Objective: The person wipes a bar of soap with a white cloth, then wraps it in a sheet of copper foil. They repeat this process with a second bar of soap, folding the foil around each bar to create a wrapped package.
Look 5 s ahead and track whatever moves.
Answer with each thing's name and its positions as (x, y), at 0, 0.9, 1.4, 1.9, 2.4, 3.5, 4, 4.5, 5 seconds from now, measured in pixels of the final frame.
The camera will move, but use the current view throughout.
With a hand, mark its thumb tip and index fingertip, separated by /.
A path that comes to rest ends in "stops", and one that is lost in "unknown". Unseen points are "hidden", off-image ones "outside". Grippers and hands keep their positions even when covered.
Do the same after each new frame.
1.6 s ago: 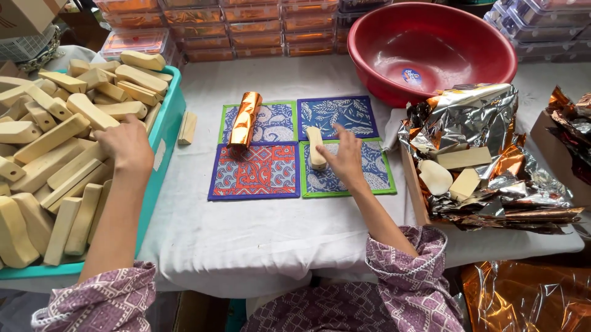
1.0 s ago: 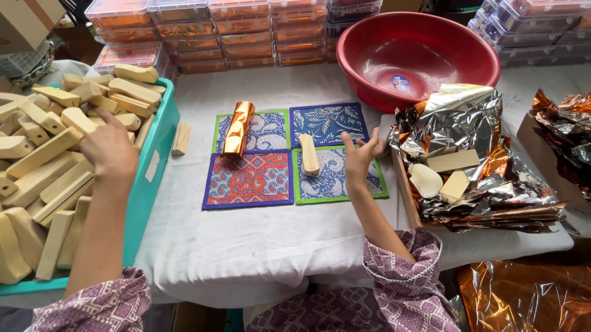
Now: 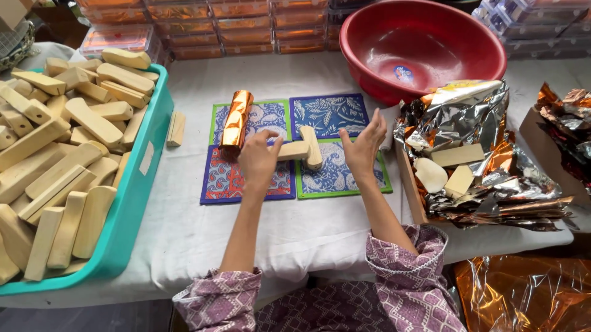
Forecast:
white cloth: (389, 124) (348, 115) (314, 147) (308, 149) (311, 150) (315, 154) (319, 154) (316, 154) (303, 153)
left hand: (281, 141)/(274, 139) (285, 134)/(277, 139) (312, 153)/(302, 134) (299, 148)/(287, 127) (291, 141)/(293, 135) (294, 143)/(294, 133) (283, 170)/(287, 143) (286, 165)/(282, 147) (275, 132)/(277, 136)
right hand: (342, 129)/(379, 113) (340, 126)/(355, 110) (331, 134)/(331, 123) (326, 128)/(329, 119) (318, 153)/(311, 125) (343, 123)/(342, 121) (351, 122)/(353, 124) (350, 122)/(351, 123) (337, 126)/(336, 123)

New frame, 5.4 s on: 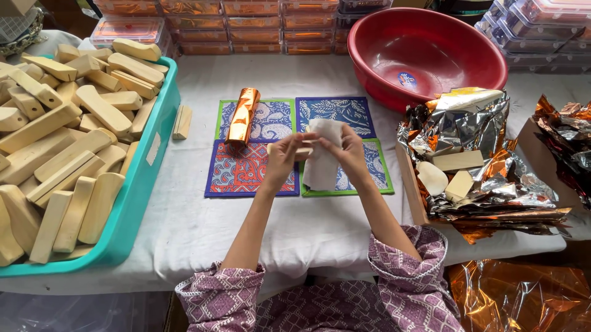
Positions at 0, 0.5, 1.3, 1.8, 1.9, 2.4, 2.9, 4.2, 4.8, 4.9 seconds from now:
pale wooden-looking bar: (291, 149) (291, 149) (292, 151) (294, 130) (285, 123) (300, 130) (337, 144) (339, 159) (313, 134) (314, 139)
white cloth: (322, 153) (330, 143) (310, 165) (346, 127) (349, 127) (331, 150) (337, 148) (346, 146) (325, 159) (330, 156)
left hand: (300, 137)/(319, 137) (312, 148)/(309, 143) (296, 156)/(296, 143) (300, 144)/(291, 130) (292, 133)/(281, 127) (300, 138)/(286, 133) (334, 170)/(332, 154) (335, 180)/(333, 144) (314, 151)/(293, 116) (308, 144)/(297, 119)
right hand: (320, 142)/(323, 128) (344, 126)/(345, 112) (305, 162)/(300, 143) (378, 117)/(354, 111) (387, 122)/(356, 113) (344, 128)/(323, 129) (361, 124)/(332, 127) (368, 124)/(347, 125) (324, 135)/(316, 137) (330, 132)/(323, 138)

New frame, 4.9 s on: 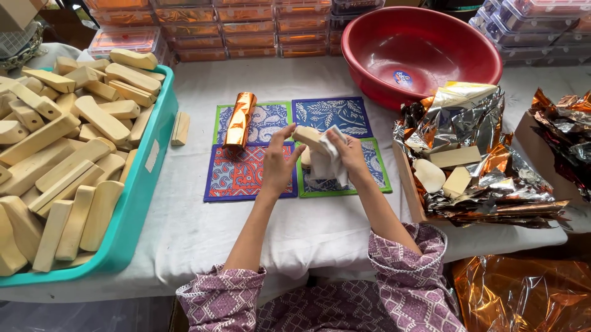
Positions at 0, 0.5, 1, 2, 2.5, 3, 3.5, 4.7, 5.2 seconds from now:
pale wooden-looking bar: (312, 140) (337, 153) (329, 141) (321, 134) (317, 142) (333, 156) (310, 145) (297, 131) (336, 155)
white cloth: (329, 157) (347, 138) (324, 150) (321, 153) (338, 145) (337, 148) (326, 153) (313, 158) (349, 141)
left hand: (307, 145)/(294, 121) (327, 167)/(325, 162) (330, 178)/(301, 127) (324, 169)/(301, 126) (311, 154)/(305, 133) (336, 174)/(329, 146) (314, 163)/(306, 127) (319, 157)/(278, 120) (326, 167)/(323, 143)
right hand: (328, 133)/(321, 138) (360, 119)/(351, 122) (336, 128)/(331, 121) (324, 134)/(323, 124) (344, 124)/(338, 120) (352, 125)/(338, 127) (325, 134)/(319, 143) (315, 139)/(303, 141) (361, 123)/(349, 126)

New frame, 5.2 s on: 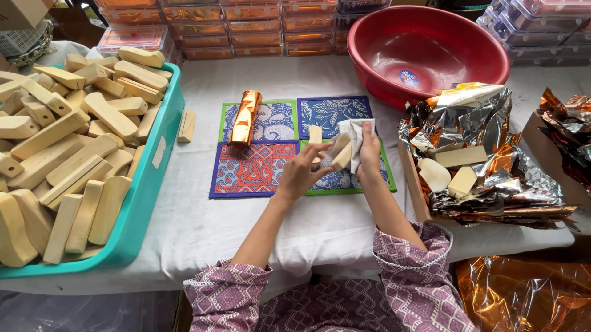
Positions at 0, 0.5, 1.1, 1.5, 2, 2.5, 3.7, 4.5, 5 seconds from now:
pale wooden-looking bar: (316, 141) (313, 142) (310, 144) (294, 116) (335, 153) hidden (343, 157) (330, 140) (328, 142)
pale wooden-looking bar: (343, 155) (318, 131) (330, 136) stops
white cloth: (356, 141) (321, 155) (353, 138) (357, 131) (336, 144) (332, 149) (355, 138) (348, 143) (329, 151)
left hand: (332, 167)/(329, 143) (323, 159)/(300, 125) (316, 162)/(306, 144) (294, 135)/(285, 124) (334, 165)/(333, 149) (335, 165)/(312, 128) (341, 178)/(339, 160) (318, 148)/(309, 126) (329, 174)/(320, 135)
right hand: (367, 124)/(355, 126) (324, 136)/(319, 127) (353, 121)/(350, 114) (390, 119)/(375, 102) (346, 126)/(336, 126) (346, 126)/(340, 131) (370, 121)/(359, 122) (352, 126)/(344, 130) (338, 132)/(323, 136)

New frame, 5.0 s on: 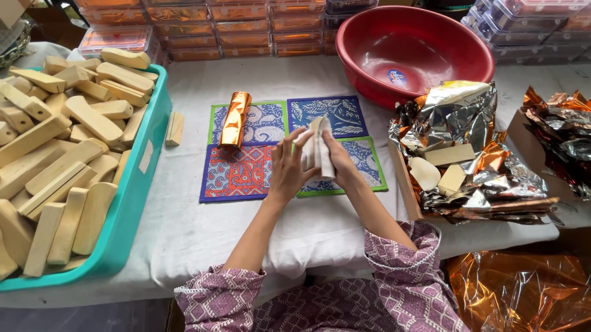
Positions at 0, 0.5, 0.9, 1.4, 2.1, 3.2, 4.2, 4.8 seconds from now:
pale wooden-looking bar: (319, 140) (319, 144) (334, 161) (314, 129) (331, 145) (292, 144) (298, 144) (310, 151)
white cloth: (320, 149) (337, 141) (341, 134) (313, 149) (347, 134) (310, 157) (378, 121) (371, 120)
left hand: (321, 172)/(311, 133) (314, 153)/(309, 134) (336, 181)/(334, 150) (322, 169)/(301, 129) (316, 154)/(317, 142) (307, 154)/(278, 118) (321, 159)/(279, 124) (327, 172)/(302, 129)
right hand: (329, 130)/(314, 134) (341, 124)/(331, 129) (356, 122)/(340, 124) (323, 132)/(310, 129) (355, 122)/(346, 125) (308, 144)/(302, 142) (343, 137)/(368, 121) (314, 144)/(306, 134)

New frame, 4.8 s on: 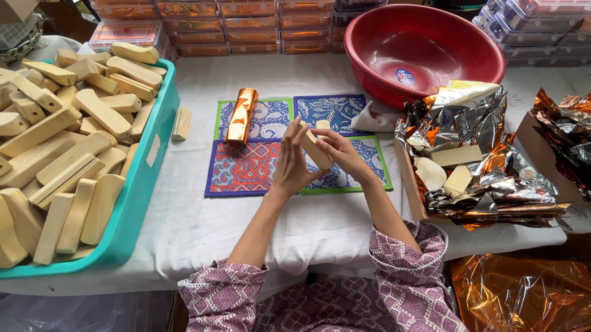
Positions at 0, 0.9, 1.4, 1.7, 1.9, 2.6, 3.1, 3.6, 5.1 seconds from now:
pale wooden-looking bar: (314, 148) (308, 139) (307, 139) (306, 139) (306, 139) (306, 139) (308, 140) (308, 139) (318, 158)
pale wooden-looking bar: (324, 130) (324, 130) (327, 137) (328, 121) (329, 127) (335, 136) (340, 141) (324, 140) (319, 149)
left hand: (331, 170)/(306, 126) (316, 149)/(304, 129) (311, 149)/(301, 133) (311, 149)/(300, 132) (311, 149)/(301, 133) (311, 149)/(300, 133) (313, 150)/(302, 133) (311, 149)/(303, 133) (308, 164)/(308, 143)
right hand: (318, 142)/(310, 131) (317, 143)/(318, 133) (322, 152)/(329, 132) (345, 127)/(338, 122) (345, 126)/(338, 123) (322, 139)/(345, 108) (351, 123)/(338, 127) (328, 133)/(324, 122) (327, 161)/(324, 141)

